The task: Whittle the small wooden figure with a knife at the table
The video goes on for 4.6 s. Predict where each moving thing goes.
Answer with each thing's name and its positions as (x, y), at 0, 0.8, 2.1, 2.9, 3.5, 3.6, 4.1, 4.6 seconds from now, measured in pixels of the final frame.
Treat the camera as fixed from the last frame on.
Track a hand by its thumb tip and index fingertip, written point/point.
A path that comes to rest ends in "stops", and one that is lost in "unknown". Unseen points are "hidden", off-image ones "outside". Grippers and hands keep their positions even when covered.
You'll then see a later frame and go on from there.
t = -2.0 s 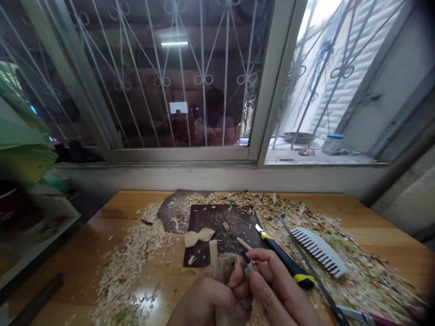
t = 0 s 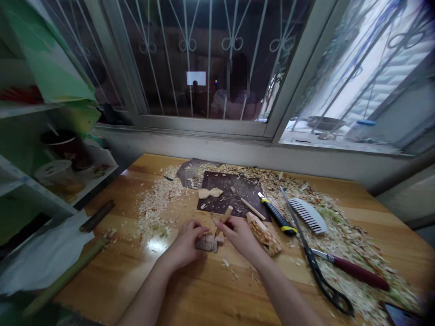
wooden-handled carving knife: (224, 220) (223, 225) (225, 226) (222, 227) (217, 223) (218, 223) (218, 229) (218, 227)
left hand: (202, 253)/(211, 233) (216, 252)/(215, 237) (215, 252)/(215, 237) (216, 252)/(215, 236) (217, 234)/(217, 236) stops
right hand: (217, 221)/(216, 229) (216, 224)/(219, 232) (220, 222)/(223, 232) (215, 226)/(217, 234) (211, 225)/(213, 228) (211, 226)/(213, 228) (245, 227)/(250, 217) (256, 230)/(256, 215)

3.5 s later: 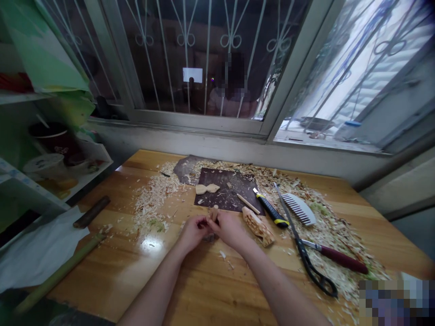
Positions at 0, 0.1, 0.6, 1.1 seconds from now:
right hand: (209, 219)/(210, 221) (209, 219)/(211, 221) (241, 220)/(246, 211) (251, 223)/(252, 209)

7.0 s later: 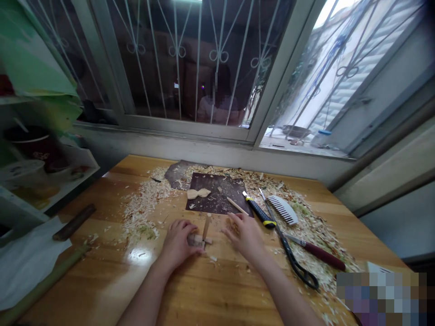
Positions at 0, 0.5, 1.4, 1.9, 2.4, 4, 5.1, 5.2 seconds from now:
small wooden figure: (197, 241) (194, 234) (185, 226) (184, 228) (182, 231) hidden (187, 242) (187, 242)
wooden-handled carving knife: (206, 228) (205, 223) (198, 230) (197, 229) (185, 222) (188, 224) (210, 234) (210, 234)
left hand: (203, 252)/(198, 229) (200, 240)/(193, 232) (191, 229)/(187, 226) unknown
right hand: (225, 230)/(227, 215) (202, 224)/(202, 228) (198, 234)/(197, 227) (199, 234)/(192, 221) (189, 243)/(183, 223) (196, 235)/(188, 222) (211, 235)/(202, 226) (208, 236)/(200, 227)

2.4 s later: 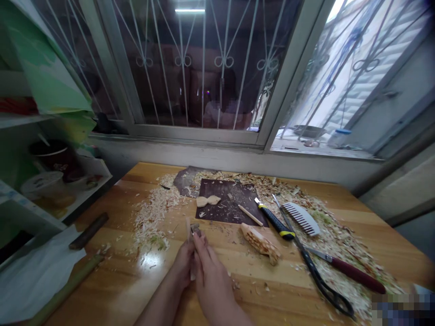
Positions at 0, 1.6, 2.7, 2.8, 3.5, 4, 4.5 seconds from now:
small wooden figure: (192, 244) hidden (198, 257) (198, 257) (198, 256) (200, 255) (206, 251)
wooden-handled carving knife: (195, 234) (198, 236) (222, 247) (222, 248) (221, 246) (218, 243) (223, 251)
right hand: (200, 258)/(194, 235) (207, 250)/(199, 235) (223, 250)/(213, 239) (220, 251)/(211, 241) (218, 248)/(209, 239) (223, 251)/(213, 246) (222, 244)/(210, 252)

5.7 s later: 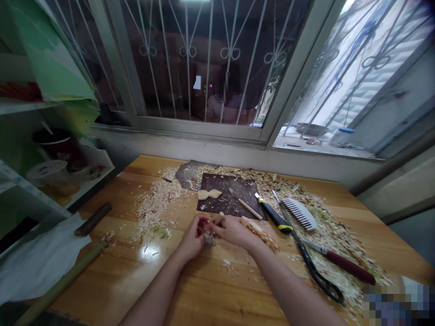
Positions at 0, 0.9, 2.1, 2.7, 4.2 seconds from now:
right hand: (211, 225)/(214, 234) (210, 226)/(214, 236) (207, 229)/(211, 237) (211, 226)/(216, 240) (255, 232)/(254, 218)

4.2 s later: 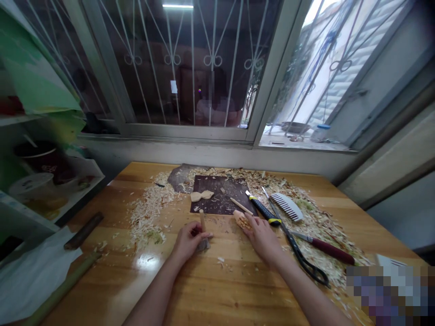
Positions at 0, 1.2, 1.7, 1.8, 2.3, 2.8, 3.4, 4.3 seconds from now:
wooden-handled carving knife: (203, 223) (205, 225) (205, 233) (204, 229) (205, 226) (205, 226) (205, 225) (206, 231)
rough chunk of wood: (246, 225) (204, 183) (199, 210) (199, 205) (209, 182) (203, 208) (209, 179) (202, 209)
right hand: (247, 227)/(245, 214) (202, 193)/(204, 172) (198, 207)/(197, 184) (198, 211)/(196, 191) (200, 200)/(200, 178) (201, 211)/(199, 192) (201, 196)/(206, 170) (199, 212)/(196, 195)

